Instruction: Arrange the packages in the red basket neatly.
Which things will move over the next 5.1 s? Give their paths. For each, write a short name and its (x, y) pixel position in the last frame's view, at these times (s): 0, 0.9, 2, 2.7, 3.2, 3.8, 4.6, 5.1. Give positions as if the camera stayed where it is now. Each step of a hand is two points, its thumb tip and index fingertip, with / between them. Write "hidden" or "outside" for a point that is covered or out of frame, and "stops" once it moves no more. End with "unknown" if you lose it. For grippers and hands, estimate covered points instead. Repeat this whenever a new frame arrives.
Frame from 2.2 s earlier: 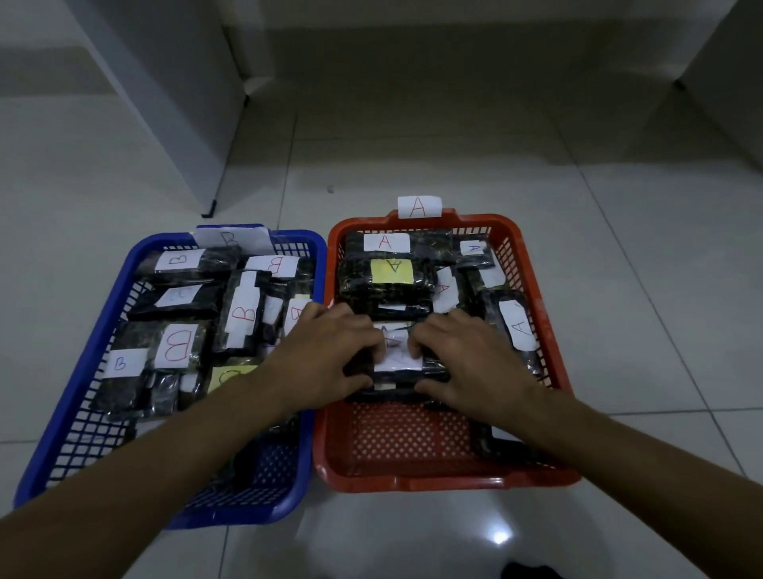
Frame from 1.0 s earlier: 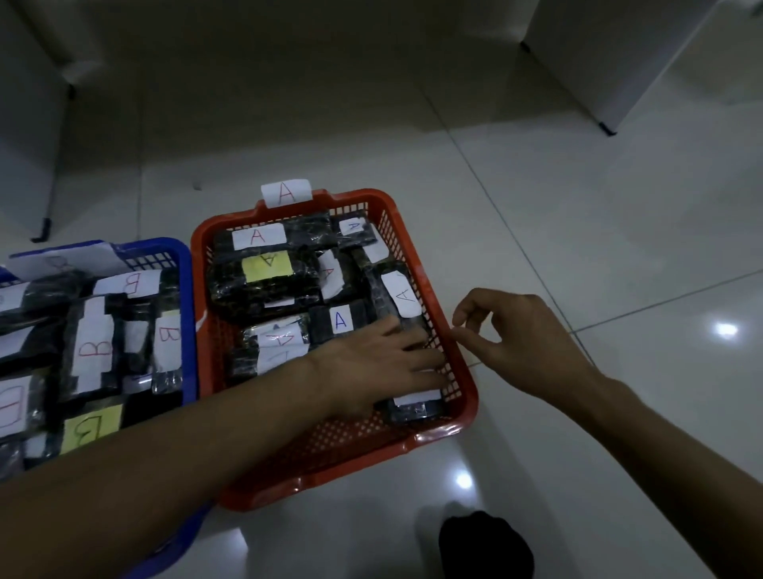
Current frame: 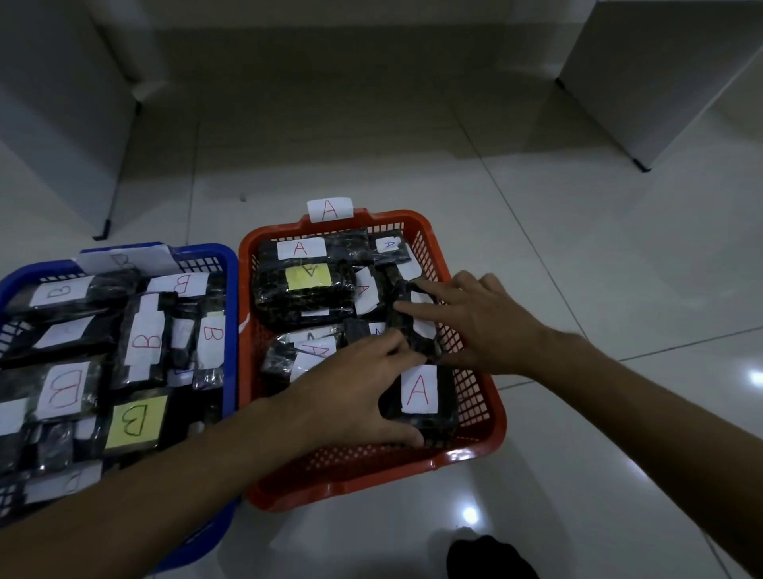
wide black package with large red A label: (421, 396) (435, 400) hidden (429, 411) (440, 402) (427, 402) (372, 410) (317, 424)
left hand: (433, 440)/(438, 347) (412, 445)/(415, 358) (366, 405)/(368, 364) (356, 420)/(381, 351) (367, 409)/(381, 344) (359, 394)/(380, 339) (317, 379)/(317, 336) (304, 367)/(311, 335)
right hand: (427, 360)/(397, 297) (419, 355)/(410, 325) (390, 406)/(388, 391) (433, 432)/(392, 398) (442, 436)/(407, 384) (416, 423)/(387, 393) (376, 451)/(349, 395) (313, 453)/(284, 407)

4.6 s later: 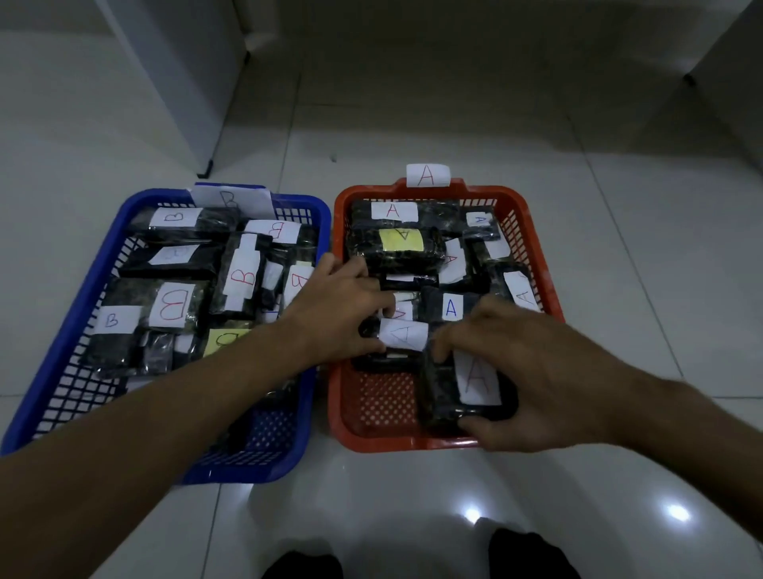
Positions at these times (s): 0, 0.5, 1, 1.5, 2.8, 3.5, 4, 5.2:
wide black package with large red A label: (469, 384) (398, 387) (393, 398) (393, 398) (392, 394) (395, 393) (390, 391) (399, 405)
slim black package with white A label: (402, 334) (394, 328) (403, 338) (383, 347) (364, 324) stops
left hand: (393, 346)/(398, 305) (383, 332)/(392, 302) (375, 341)/(388, 301) (364, 306)/(341, 281) (379, 331)/(369, 277) (371, 383)/(384, 281) (376, 374)/(387, 279) (369, 365)/(378, 300)
right hand: (460, 426)/(439, 366) (385, 414)/(362, 365) (428, 364)/(418, 318) (384, 358)/(401, 340) (388, 411)/(367, 350) (401, 327)/(404, 289) (378, 427)/(377, 357) (402, 326)/(404, 288)

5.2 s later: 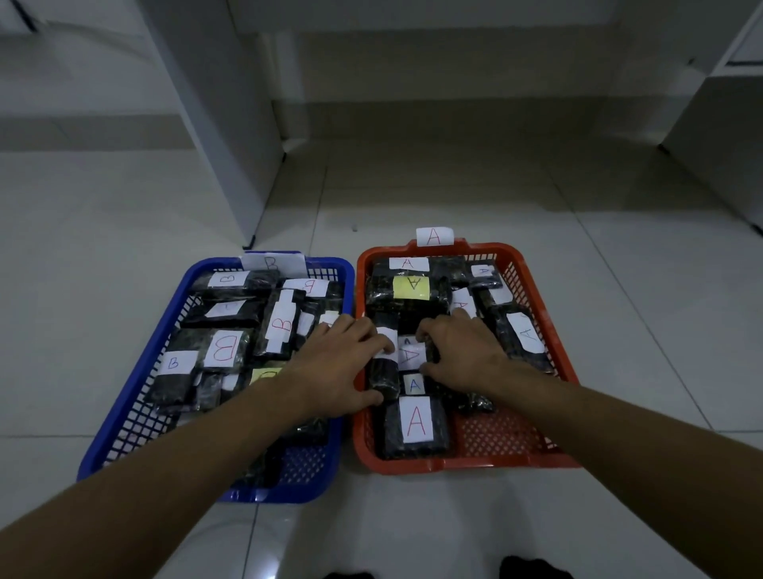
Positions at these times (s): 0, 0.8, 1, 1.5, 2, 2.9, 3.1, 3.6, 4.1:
wide black package with large red A label: (416, 424) (416, 424) (416, 424) (416, 424) (416, 424) (429, 423) (431, 425) stops
left hand: (390, 394)/(396, 337) (394, 398)/(393, 350) (391, 394)/(391, 351) (397, 384)/(393, 342) (388, 386)/(390, 350) (394, 402)/(395, 369) (395, 400)/(395, 370) (397, 401)/(398, 352) (394, 403)/(396, 357)
right hand: (419, 363)/(418, 330) (412, 355)/(422, 362) (397, 392)/(419, 385) (409, 355)/(402, 369) (401, 383)/(404, 390) (406, 419)/(427, 384) (411, 414)/(424, 385) (422, 361)/(424, 329) (420, 362)/(421, 336)

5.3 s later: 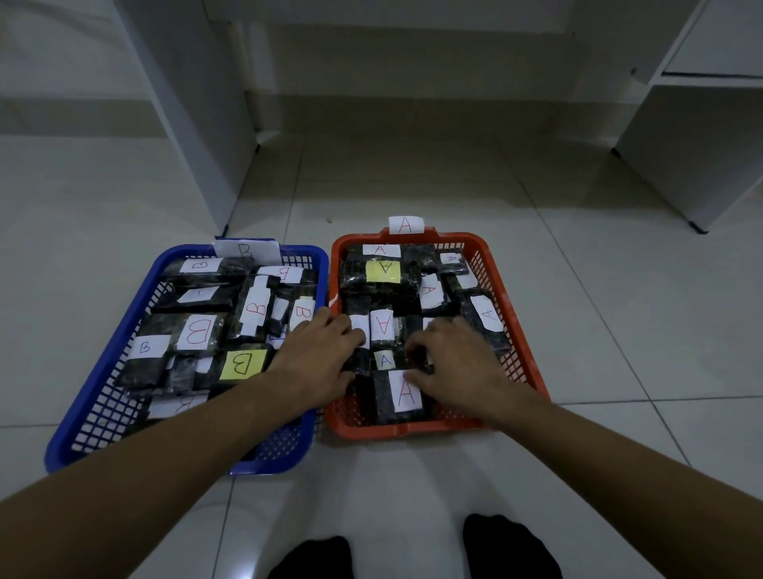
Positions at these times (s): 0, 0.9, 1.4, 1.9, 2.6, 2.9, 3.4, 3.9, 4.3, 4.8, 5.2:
small thin package with red A label: (381, 326) (378, 326) (375, 332) (356, 390) (358, 367) (382, 321) (386, 345) (378, 324) stops
flat black package with blue A label: (426, 325) (426, 325) (426, 325) (426, 325) hidden hidden hidden (425, 326) (397, 340) (359, 391) (348, 392)
left hand: (362, 369)/(367, 327) (354, 365)/(357, 318) (337, 359)/(345, 316) (326, 350)/(343, 314) (339, 341)/(350, 311) (355, 353)/(358, 322) (339, 343)/(354, 318) (354, 345)/(359, 313) (339, 338)/(349, 310) (333, 336)/(344, 307) (337, 349)/(346, 315)
right hand: (404, 370)/(407, 339) (376, 327)/(391, 297) (376, 307)/(384, 298) (345, 387)/(360, 368) (359, 353)/(367, 334) (395, 338)/(399, 331) (394, 342)/(388, 321) (439, 345)/(434, 308) (392, 320)/(397, 309) (333, 369)/(370, 375) (336, 395)/(358, 375)

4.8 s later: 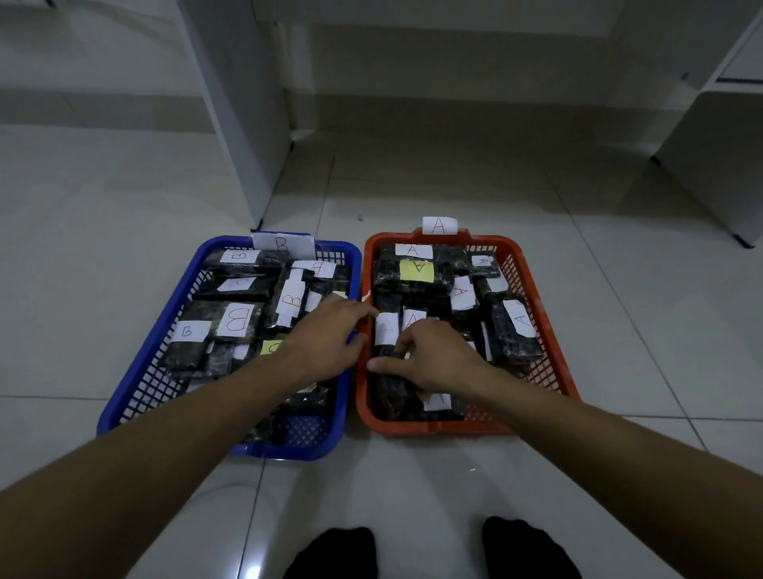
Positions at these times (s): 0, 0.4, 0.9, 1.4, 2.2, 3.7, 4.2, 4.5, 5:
flat black package with blue A label: (392, 387) (382, 387) (381, 391) (380, 400) stops
long black package with white A label: (514, 325) (514, 325) (514, 325) (514, 325) (514, 325) (444, 332) (481, 304) (506, 326) (505, 325)
left hand: (367, 332)/(378, 304) (370, 345)/(379, 312) (378, 354)/(385, 324) (387, 353)/(394, 315) (392, 350)/(399, 307) (408, 363)/(415, 328) (423, 358)/(426, 330) (444, 364)/(451, 328) (464, 336)/(462, 290)
right hand: (367, 364)/(401, 372) (369, 389)/(391, 372) (370, 399)/(394, 379) (414, 415)/(420, 370) (419, 343)/(419, 307) (454, 380)/(427, 304) (476, 349)/(465, 273) (501, 366)/(490, 293) (492, 368)/(495, 289)

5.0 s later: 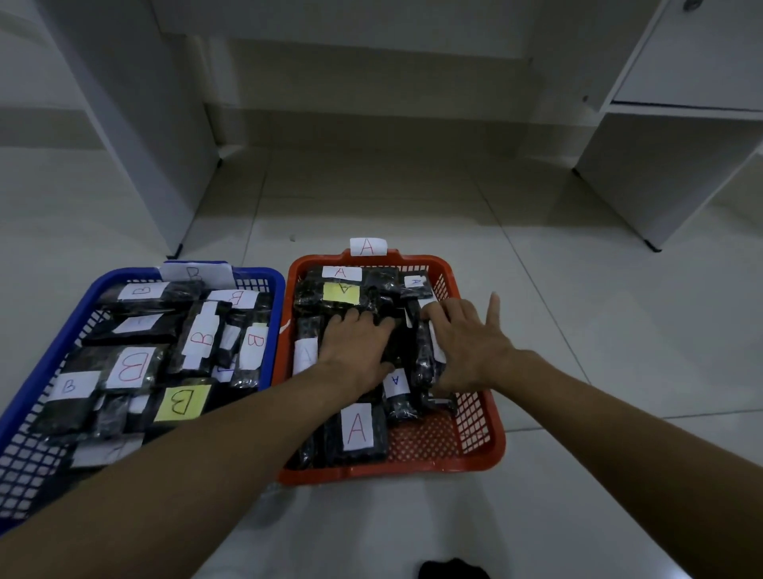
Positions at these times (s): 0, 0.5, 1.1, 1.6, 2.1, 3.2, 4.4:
long black package with white A label: (430, 350) (426, 380) (425, 394) (424, 344) (434, 365) (434, 365) (435, 342)
short black package with torn A label: (383, 336) (383, 336) (383, 336) (383, 336) (381, 317) (386, 304) (386, 306)
left hand: (394, 362)/(390, 313) (382, 431)/(379, 396) (358, 419)/(365, 379) (391, 363)/(391, 327) (356, 309)/(362, 276) (344, 307)/(360, 276) (342, 308)/(329, 279)
right hand: (423, 394)/(423, 310) (396, 437)/(433, 374) (418, 443)/(425, 351) (422, 391)/(411, 318) (381, 355)/(387, 297) (383, 341)/(394, 306) (424, 321)/(447, 292)

